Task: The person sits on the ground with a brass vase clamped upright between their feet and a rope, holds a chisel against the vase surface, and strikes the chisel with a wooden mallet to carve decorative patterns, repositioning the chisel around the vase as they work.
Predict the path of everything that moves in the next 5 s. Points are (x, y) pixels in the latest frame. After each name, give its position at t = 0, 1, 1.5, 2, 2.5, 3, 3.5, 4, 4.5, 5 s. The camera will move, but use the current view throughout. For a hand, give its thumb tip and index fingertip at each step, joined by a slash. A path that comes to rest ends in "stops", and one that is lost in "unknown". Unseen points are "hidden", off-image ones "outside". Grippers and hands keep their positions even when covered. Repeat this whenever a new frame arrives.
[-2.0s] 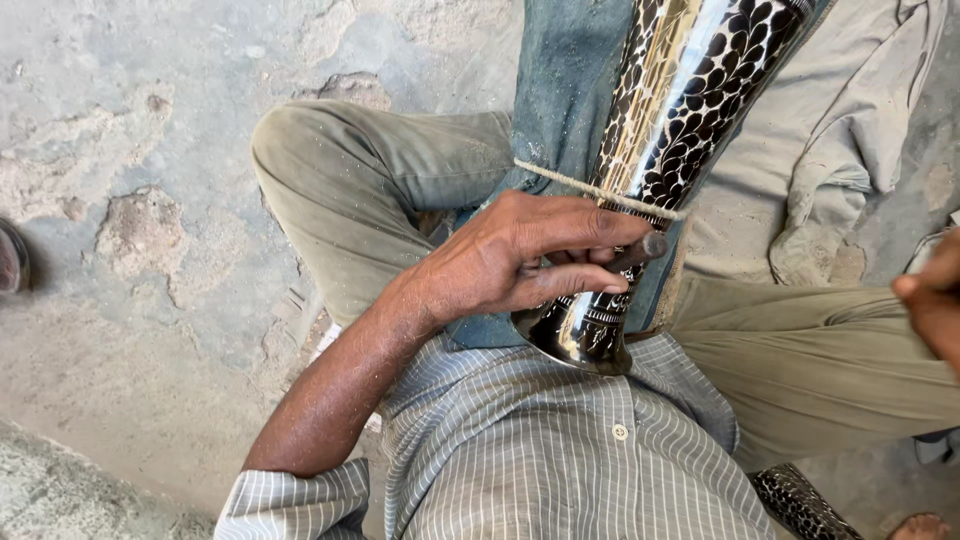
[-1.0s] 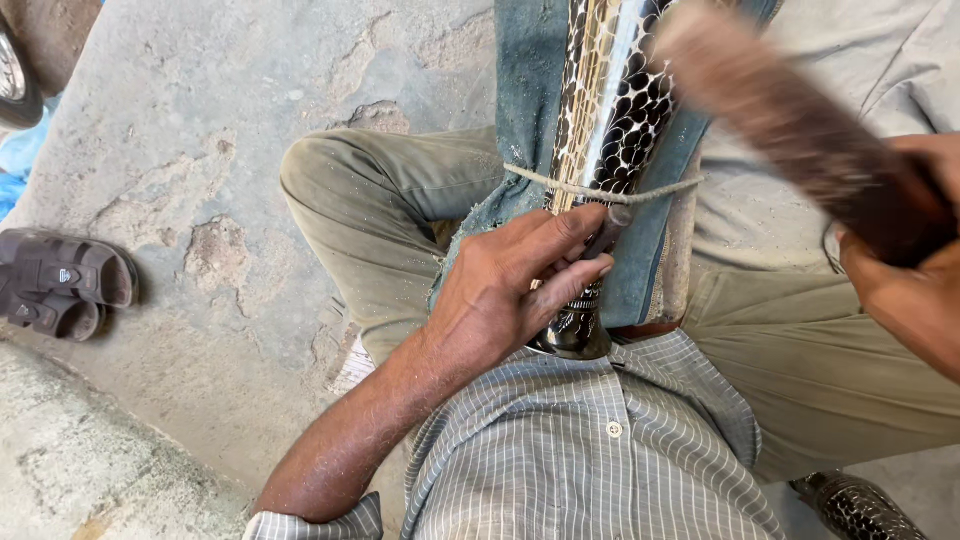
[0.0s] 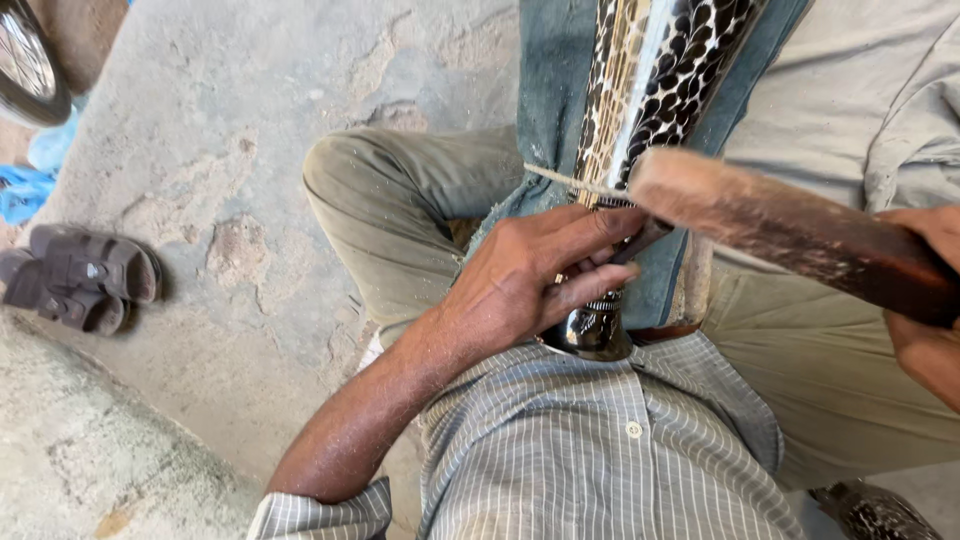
metal chisel: (636, 243) (648, 249) (653, 257) (653, 258) (609, 230) (613, 233) (619, 236) (623, 239) (627, 243) (642, 245)
wooden mallet stick: (802, 233) outside (885, 270) (884, 272) (818, 187) (853, 217) (835, 226) (945, 206) outside outside
left hand: (632, 283)/(643, 215) (632, 290)/(656, 222) (634, 288)/(661, 230) (633, 288)/(666, 233) (612, 271)/(611, 206) (612, 274)/(612, 206) (616, 282)/(623, 217) (617, 283)/(632, 214) (615, 282)/(632, 217) (630, 281)/(651, 220)
right hand: (882, 296)/(859, 265) (907, 311)/(900, 316) (913, 320)/(918, 315) (912, 332)/(906, 313) (896, 258)/(879, 243) (909, 263)/(879, 253) (929, 269)/(883, 262) outside/(890, 279) outside/(920, 298) (953, 289)/outside

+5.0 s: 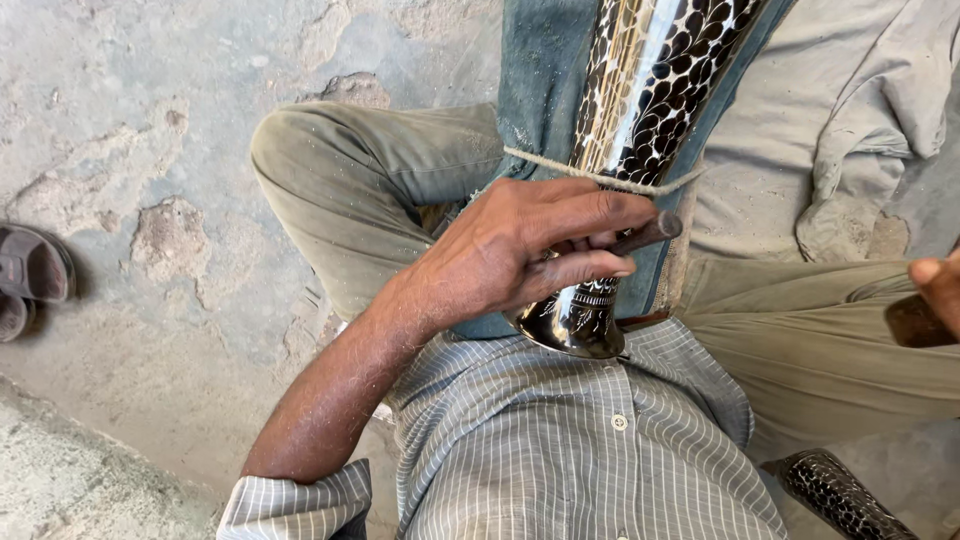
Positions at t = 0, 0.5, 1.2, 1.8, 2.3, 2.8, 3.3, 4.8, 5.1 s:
metal chisel: (639, 237) (636, 229) (667, 254) (658, 241) (569, 294) (502, 240) (521, 204) (685, 229) (673, 224)
wooden mallet stick: (918, 320) (867, 189) (933, 323) (783, 271) (687, 283) (687, 283) (687, 283) (799, 250) (698, 273)
left hand: (626, 275)/(649, 212) (620, 275)/(649, 205) (643, 286)/(674, 221) (636, 272)/(658, 215) (593, 307)/(566, 261) (527, 247)/(497, 212) (538, 225)/(522, 188) (656, 263)/(692, 209) (652, 256)/(693, 203)
right hand: (900, 275)/(949, 363) (911, 260)/(874, 260) (901, 277)/(912, 282) (774, 351)/(776, 318) (590, 336)/(607, 313) (611, 336)/(618, 316) (647, 358)/(651, 341) (721, 345)/(738, 330) (689, 328)/(712, 322)

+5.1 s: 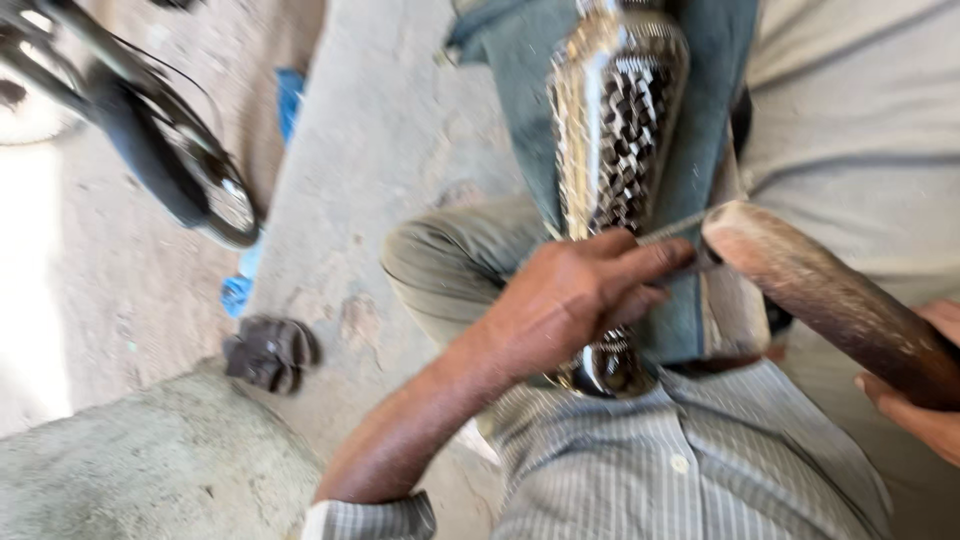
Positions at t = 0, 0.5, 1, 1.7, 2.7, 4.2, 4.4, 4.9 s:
metal chisel: (672, 268) (685, 268) (688, 281) (692, 289) (689, 299) (649, 278) (648, 267) (654, 275)
wooden mallet stick: (840, 303) (881, 288) outside (905, 357) (862, 405) outside outside outside
left hand: (658, 300)/(688, 246) (660, 299)/(697, 246) (660, 306)/(696, 253) (665, 313)/(700, 260) (675, 322)/(709, 286) (646, 308)/(657, 252) (639, 307)/(651, 245) (641, 311)/(660, 246)
right hand: (850, 372)/(882, 363) (854, 372)/(891, 369) (891, 399)/(927, 400) (898, 413)/(927, 389) (834, 493)/(863, 441) (958, 386)/outside outside outside

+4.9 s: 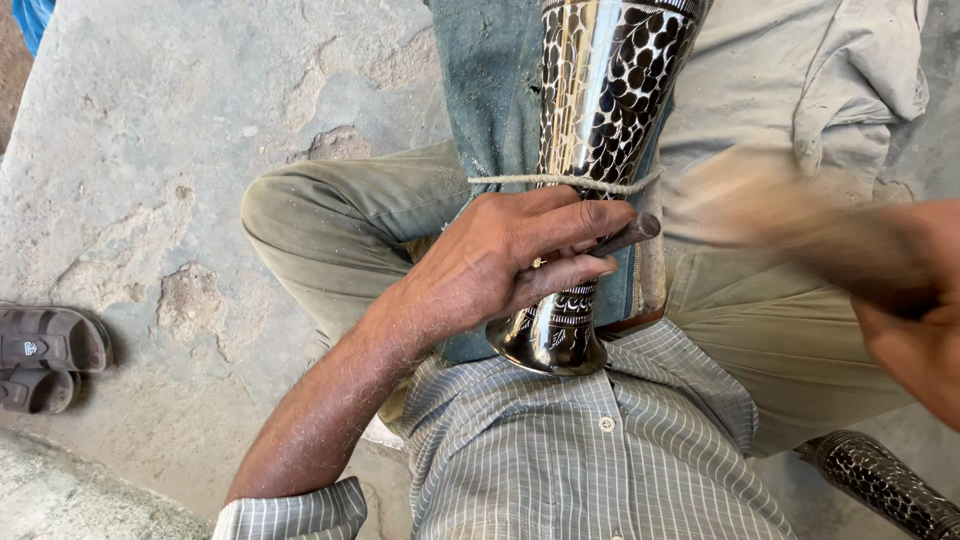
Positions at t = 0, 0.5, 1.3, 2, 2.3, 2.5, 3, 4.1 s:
metal chisel: (624, 237) (625, 243) (626, 250) (630, 256) (632, 256) (632, 258) (612, 216) (590, 228)
wooden mallet stick: (833, 240) (817, 239) (832, 256) (820, 255) (941, 264) (939, 288) (920, 257) (853, 257)
left hand: (609, 275)/(630, 206) (607, 277)/(638, 216) (607, 281)/(642, 223) (610, 285)/(649, 233) (611, 286)/(649, 237) (610, 283)/(649, 235) (607, 257)/(616, 193) (593, 265)/(606, 208)
right hand: (840, 277)/(849, 242) (838, 285)/(846, 260) (844, 283)/(865, 272) (849, 297)/(852, 250) (880, 304)/(872, 251) (867, 295)/(870, 258) (876, 226)/(896, 241) (850, 223)/(869, 231)

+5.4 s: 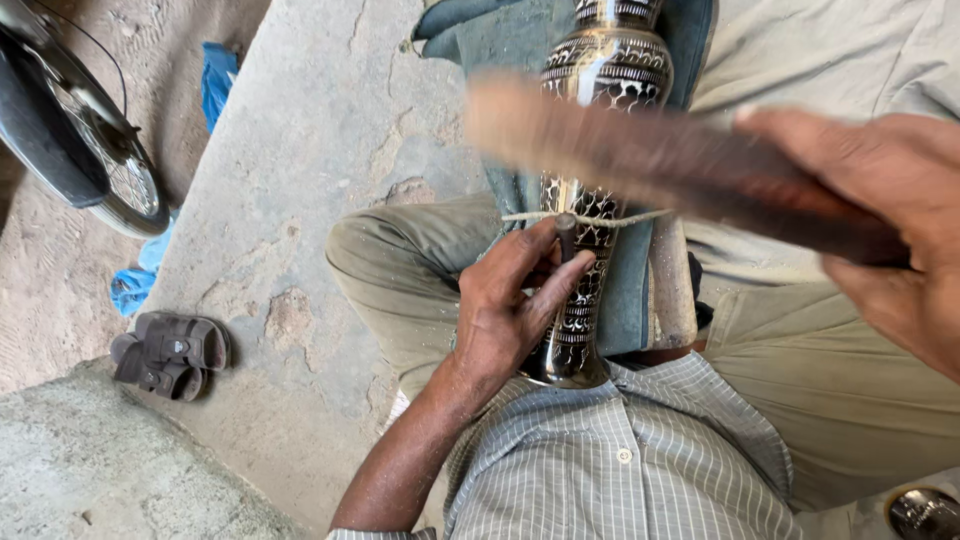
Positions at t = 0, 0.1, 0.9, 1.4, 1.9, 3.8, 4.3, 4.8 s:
metal chisel: (566, 245) (568, 246) (579, 258) (582, 247) (583, 234) hidden hidden hidden
wooden mallet stick: (698, 172) (684, 207) (675, 221) (658, 217) (668, 174) (796, 207) (795, 195) (798, 192)
left hand: (586, 266)/(563, 231) (585, 270)/(564, 229) (594, 272)/(584, 240) (591, 274)/(581, 234) (587, 269)/(581, 232) unknown
right hand: (810, 218)/(745, 127) (812, 239)/(741, 145) (764, 246)/(730, 159) (760, 259)/(705, 158) (750, 248)/(718, 147) (789, 152)/(793, 136) (779, 159)/(783, 142) (779, 156)/(785, 137)

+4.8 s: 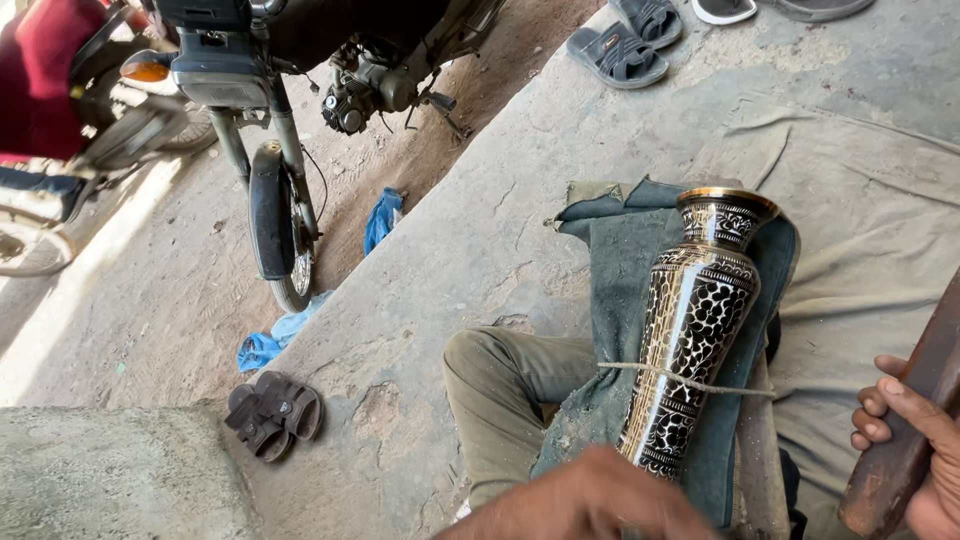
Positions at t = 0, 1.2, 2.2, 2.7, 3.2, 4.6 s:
metal chisel: hidden (717, 405) (750, 429) (761, 438) (776, 448) (773, 459)
wooden mallet stick: (910, 420) outside outside outside outside outside
left hand: outside/(660, 523) (712, 440)/(723, 390) (727, 447)/(758, 408) (734, 454)/(776, 420) (749, 453)/(794, 431) (750, 441)/(804, 443)
right hand: (883, 379)/(890, 363) outside outside outside outside outside

